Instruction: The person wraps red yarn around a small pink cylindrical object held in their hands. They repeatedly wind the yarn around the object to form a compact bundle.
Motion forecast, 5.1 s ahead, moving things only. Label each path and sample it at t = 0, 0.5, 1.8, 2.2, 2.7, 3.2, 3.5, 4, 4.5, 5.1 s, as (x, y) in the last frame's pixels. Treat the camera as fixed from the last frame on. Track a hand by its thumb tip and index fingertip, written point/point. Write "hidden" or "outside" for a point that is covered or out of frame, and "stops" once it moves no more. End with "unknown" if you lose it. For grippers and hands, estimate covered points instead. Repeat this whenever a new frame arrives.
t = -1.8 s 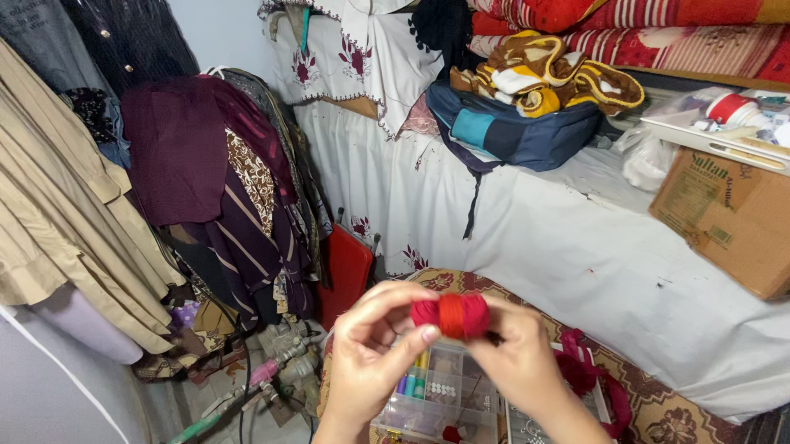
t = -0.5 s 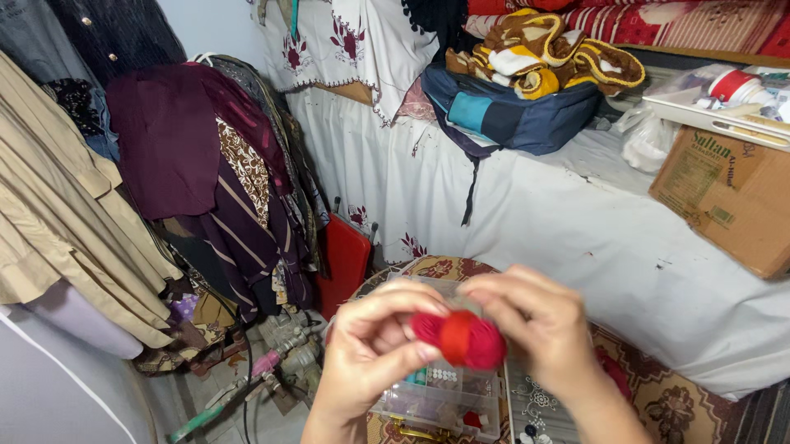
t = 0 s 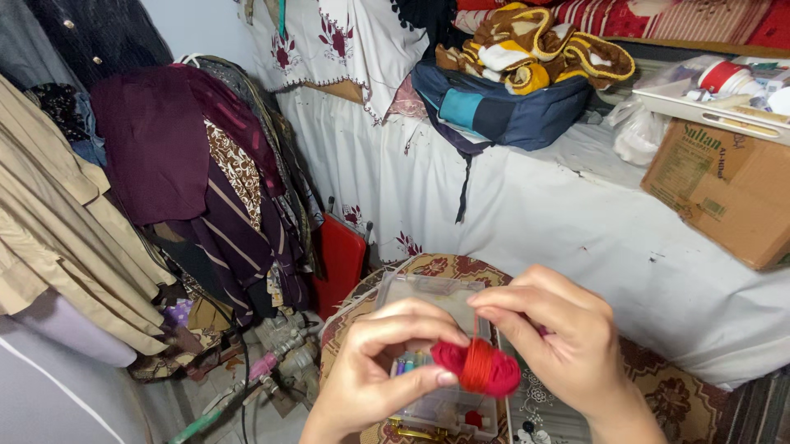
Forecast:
pink yarn bundle wrapped with red yarn: (476, 366) (444, 305) (418, 291) (434, 337) (394, 262) (416, 283) (440, 265) (503, 285) (476, 295) (433, 316)
left hand: (449, 382)/(456, 344) (426, 329)/(422, 295) (405, 310)/(401, 279) (409, 344)/(414, 312) (383, 279)/(378, 252) (402, 296)/(405, 267) (423, 281)/(424, 254) (485, 302)/(482, 269) (457, 317)/(457, 283) (415, 340)/(410, 306)
right hand: (489, 311)/(483, 298) (472, 328)/(473, 315) (459, 343)/(455, 329) (468, 304)/(463, 294) (415, 312)/(413, 295) (432, 302)/(424, 290) (460, 306)/(458, 287) (512, 312)/(510, 293) (508, 318)/(506, 305) (466, 382)/(463, 363)

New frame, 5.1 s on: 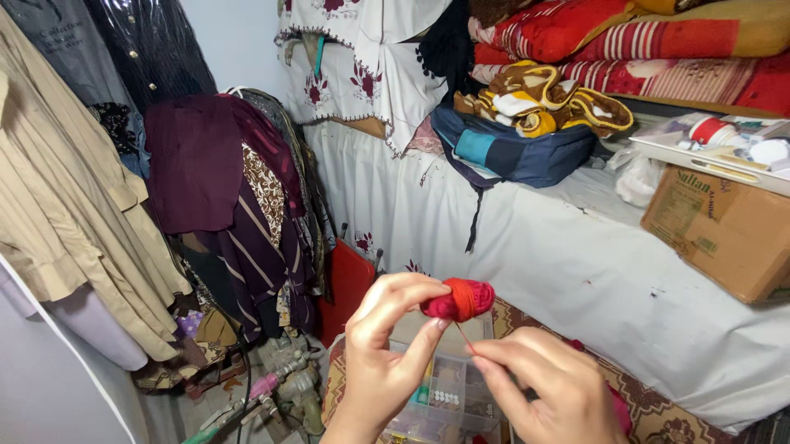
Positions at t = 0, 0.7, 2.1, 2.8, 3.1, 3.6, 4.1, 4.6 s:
pink yarn bundle wrapped with red yarn: (459, 300) (474, 316) (469, 318) (463, 309) (492, 347) (458, 299) (480, 345) (483, 340)
left hand: (443, 320)/(441, 290) (456, 335)/(455, 301) (449, 338)/(450, 307) (450, 326)/(443, 299) (472, 364)/(473, 335) (441, 317)/(437, 290) (461, 357)/(459, 321) (461, 357)/(468, 329)
right hand: (483, 364)/(481, 346) (501, 356)/(500, 340) (495, 372)/(495, 355) (488, 357)/(489, 343) (517, 336)/(522, 322) (478, 358)/(481, 345) (493, 357)/(491, 344) (524, 349)/(525, 335)

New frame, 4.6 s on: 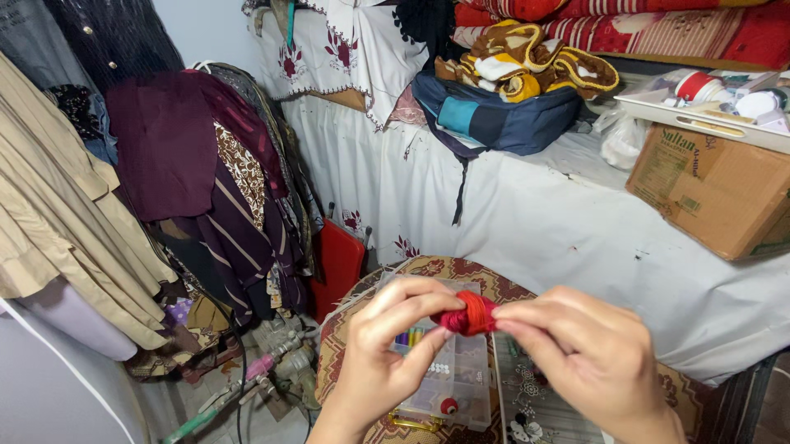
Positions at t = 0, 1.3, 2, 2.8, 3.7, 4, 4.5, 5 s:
pink yarn bundle wrapped with red yarn: (468, 314) (459, 307) (479, 317) (492, 347) (490, 336) (496, 351) (455, 292) (479, 324)
left hand: (446, 332)/(452, 304) (438, 317)/(442, 289) (455, 336)/(460, 307) (468, 360)/(473, 328) (458, 351)/(474, 330) (463, 361)/(472, 341) (438, 312)/(435, 282) (460, 340)/(458, 303)
right hand: (510, 321)/(511, 307) (482, 315)/(474, 307) (507, 308)/(504, 293) (502, 320)/(490, 308) (501, 313)/(501, 295) (497, 317)/(488, 306) (475, 343)/(472, 331) (494, 331)/(479, 303)

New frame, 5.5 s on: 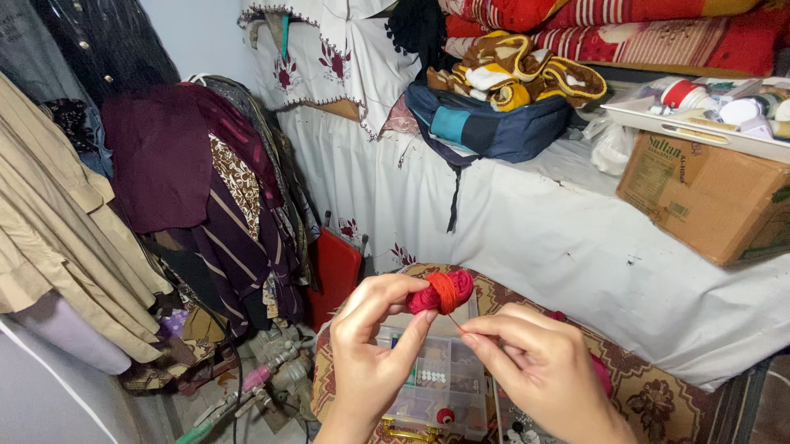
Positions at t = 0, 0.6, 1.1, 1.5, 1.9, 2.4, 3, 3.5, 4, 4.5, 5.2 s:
pink yarn bundle wrapped with red yarn: (441, 292) (467, 335) (488, 331) (523, 408) (497, 352) (516, 376) (485, 318) (481, 326) (474, 330) (459, 321) (422, 311)
small white spool of red yarn: (444, 417) (444, 417) (444, 417) (444, 417) (444, 417) (444, 417) (444, 417) (444, 417) (444, 417) (444, 417) (454, 402)
left hand: (429, 311)/(420, 282) (445, 348)/(445, 313) (468, 352)/(466, 323) (491, 422)/(496, 384) (478, 370)/(472, 331) (496, 390)/(498, 356) (472, 341)/(461, 306) (465, 350)/(456, 318) (462, 349)/(456, 316) (446, 333)/(445, 308) (412, 318)/(408, 304)
right hand: (471, 340)/(470, 328) (491, 333)/(484, 319) (504, 376)/(509, 358) (545, 377)/(539, 359) (514, 379)/(508, 356) (549, 374)/(554, 358) (498, 360)/(499, 348) (517, 356)/(507, 347) (496, 359)/(490, 318) (478, 335)/(471, 291) (447, 404)/(456, 389)

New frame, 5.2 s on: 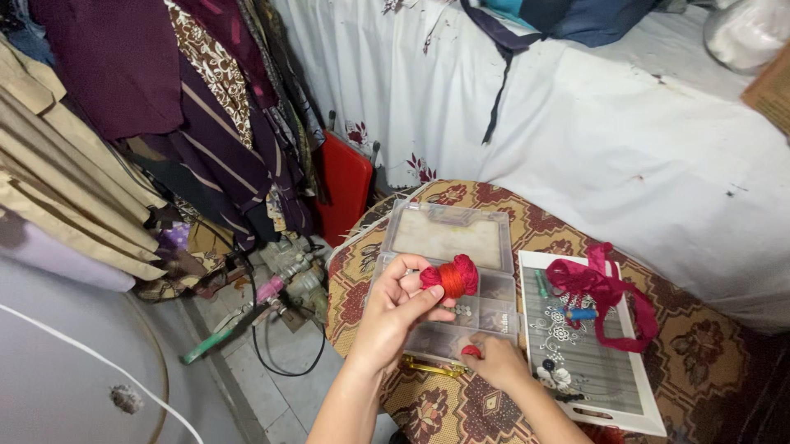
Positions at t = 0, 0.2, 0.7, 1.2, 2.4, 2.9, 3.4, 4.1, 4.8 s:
pink yarn bundle wrapped with red yarn: (449, 279) (432, 284) (445, 310) (456, 299) (441, 315) (433, 316) (426, 312) (404, 294) (505, 356)
small white spool of red yarn: (470, 353) (466, 354) (501, 286) (502, 292) (442, 418) (465, 426) (463, 361) (466, 427) (466, 427)
left hand: (437, 288)/(431, 269) (419, 290)/(417, 265) (464, 303)/(466, 300) (487, 307)/(489, 289) (452, 313)/(450, 305) (445, 316)/(442, 309) (438, 309)/(435, 300) (432, 288)/(430, 279) (501, 368)/(503, 325)
right hand: (465, 359)/(474, 341) (465, 359)/(464, 347) (517, 290)/(493, 270) (518, 302)/(494, 271) (468, 356)/(458, 342) (486, 439)/(459, 426) (467, 388)/(458, 343) (502, 296)/(499, 292) (532, 348)/(531, 331)

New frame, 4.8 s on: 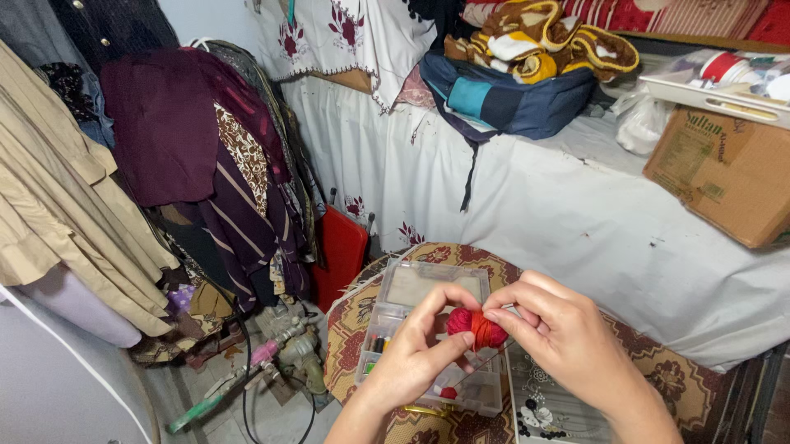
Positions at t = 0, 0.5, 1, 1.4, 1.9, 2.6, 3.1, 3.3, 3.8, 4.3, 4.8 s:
pink yarn bundle wrapped with red yarn: (476, 328) (475, 333) (467, 317) (439, 288) (470, 329) (454, 310) (458, 320) (476, 335) (443, 278) (476, 319) (452, 270)
left hand: (474, 336)/(475, 307) (472, 347)/(471, 311) (465, 337)/(460, 294) (448, 304)/(437, 265) (474, 355)/(473, 304) (446, 325)/(442, 289) (466, 341)/(458, 300) (470, 355)/(470, 309) (434, 297)/(427, 262) (458, 331)/(466, 296) (442, 286)/(438, 251)
right hand: (494, 318)/(494, 307) (500, 315)/(498, 304) (481, 323)/(470, 311) (468, 343)/(466, 329) (502, 314)/(497, 293) (470, 337)/(464, 323) (492, 324)/(489, 306) (493, 307)/(484, 293) (464, 337)/(462, 324) (493, 293)/(483, 285) (470, 320)/(464, 305)

